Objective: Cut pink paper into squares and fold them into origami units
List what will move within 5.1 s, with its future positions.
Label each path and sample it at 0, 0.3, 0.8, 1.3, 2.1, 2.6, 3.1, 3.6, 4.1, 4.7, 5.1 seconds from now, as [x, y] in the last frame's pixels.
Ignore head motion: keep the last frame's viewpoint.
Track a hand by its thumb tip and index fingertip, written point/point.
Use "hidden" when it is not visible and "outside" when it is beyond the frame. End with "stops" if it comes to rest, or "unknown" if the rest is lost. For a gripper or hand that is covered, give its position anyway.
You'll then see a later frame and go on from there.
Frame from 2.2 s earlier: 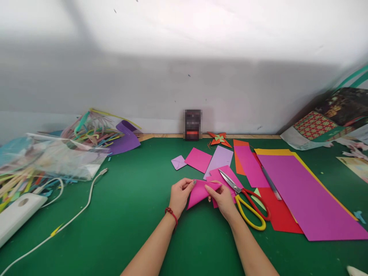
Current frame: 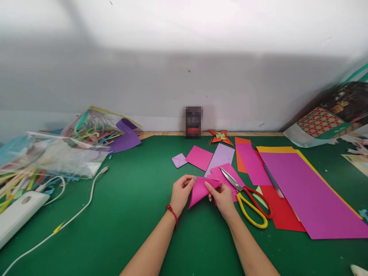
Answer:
right hand: [205, 182]/[207, 188] [206, 182]/[209, 188] [206, 182]/[208, 189] [206, 182]/[209, 189] [209, 180]/[209, 193] [212, 179]/[209, 187] [214, 178]/[211, 185] [215, 178]/[213, 187] [218, 178]/[213, 188] stops

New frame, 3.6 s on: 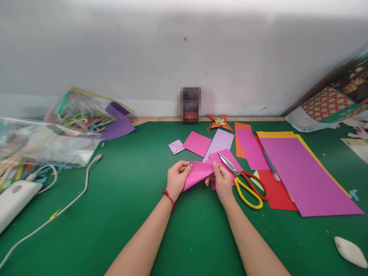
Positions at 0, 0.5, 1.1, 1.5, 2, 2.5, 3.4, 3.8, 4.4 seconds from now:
right hand: [213, 163]/[210, 173] [215, 163]/[210, 174] [215, 161]/[210, 170] [216, 162]/[211, 172] [205, 166]/[204, 175] [204, 166]/[202, 180] [206, 166]/[204, 179] [201, 170]/[200, 186] [196, 175]/[199, 190]

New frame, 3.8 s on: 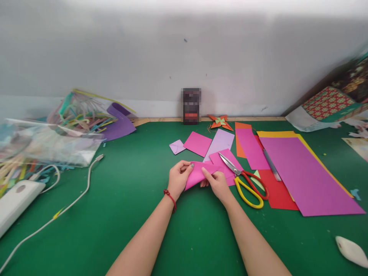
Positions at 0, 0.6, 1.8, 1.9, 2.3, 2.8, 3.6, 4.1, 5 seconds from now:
right hand: [201, 169]/[201, 185] [197, 175]/[199, 189] [205, 167]/[203, 170] [205, 167]/[202, 170] [205, 166]/[203, 172] [205, 166]/[202, 169] [199, 172]/[204, 184] [198, 172]/[206, 191] [201, 170]/[204, 186]

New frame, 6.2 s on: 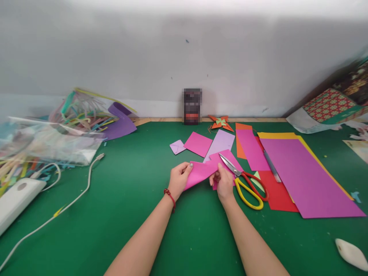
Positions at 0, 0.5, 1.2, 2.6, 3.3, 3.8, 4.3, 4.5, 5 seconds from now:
right hand: [218, 163]/[212, 180] [203, 168]/[203, 169] [217, 162]/[204, 164] [196, 175]/[202, 188] [201, 171]/[206, 186] [199, 172]/[202, 193] [195, 175]/[199, 189] [195, 174]/[197, 187] [190, 178]/[193, 190]

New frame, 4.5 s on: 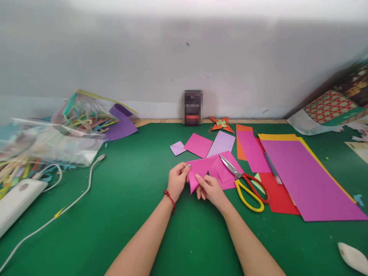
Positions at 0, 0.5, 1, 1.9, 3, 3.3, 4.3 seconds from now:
pink paper folded into a triangle: [199, 169] [198, 169] [198, 170] [194, 167] [200, 172] [199, 173] [201, 184]
left hand: [192, 165]/[189, 175] [191, 165]/[188, 175] [190, 165]/[188, 175] [186, 163]/[185, 174] [192, 167]/[190, 176] [189, 165]/[188, 177] [198, 170]/[195, 178]
right hand: [195, 176]/[197, 189] [190, 180]/[193, 191] [189, 182]/[194, 193] [186, 185]/[191, 196] [195, 174]/[198, 195] [195, 176]/[198, 194] [206, 167]/[207, 174]

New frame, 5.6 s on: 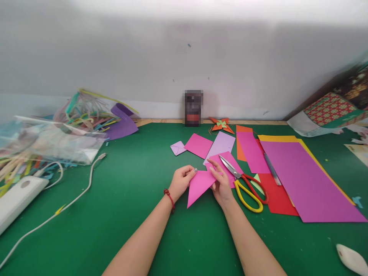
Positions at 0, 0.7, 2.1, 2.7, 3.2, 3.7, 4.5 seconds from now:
pink paper folded into a triangle: [200, 184] [198, 182] [197, 182] [196, 182] [193, 172] [199, 175] [202, 175]
left hand: [199, 170]/[194, 178] [197, 169]/[193, 177] [198, 168]/[193, 177] [197, 168]/[193, 176] [189, 162]/[186, 171] [194, 165]/[194, 171] [197, 168]/[194, 176]
right hand: [210, 168]/[206, 160] [215, 170]/[209, 163] [219, 170]/[216, 164] [218, 172]/[215, 166] [219, 162]/[209, 162] [202, 168]/[203, 176] [216, 163]/[209, 161]

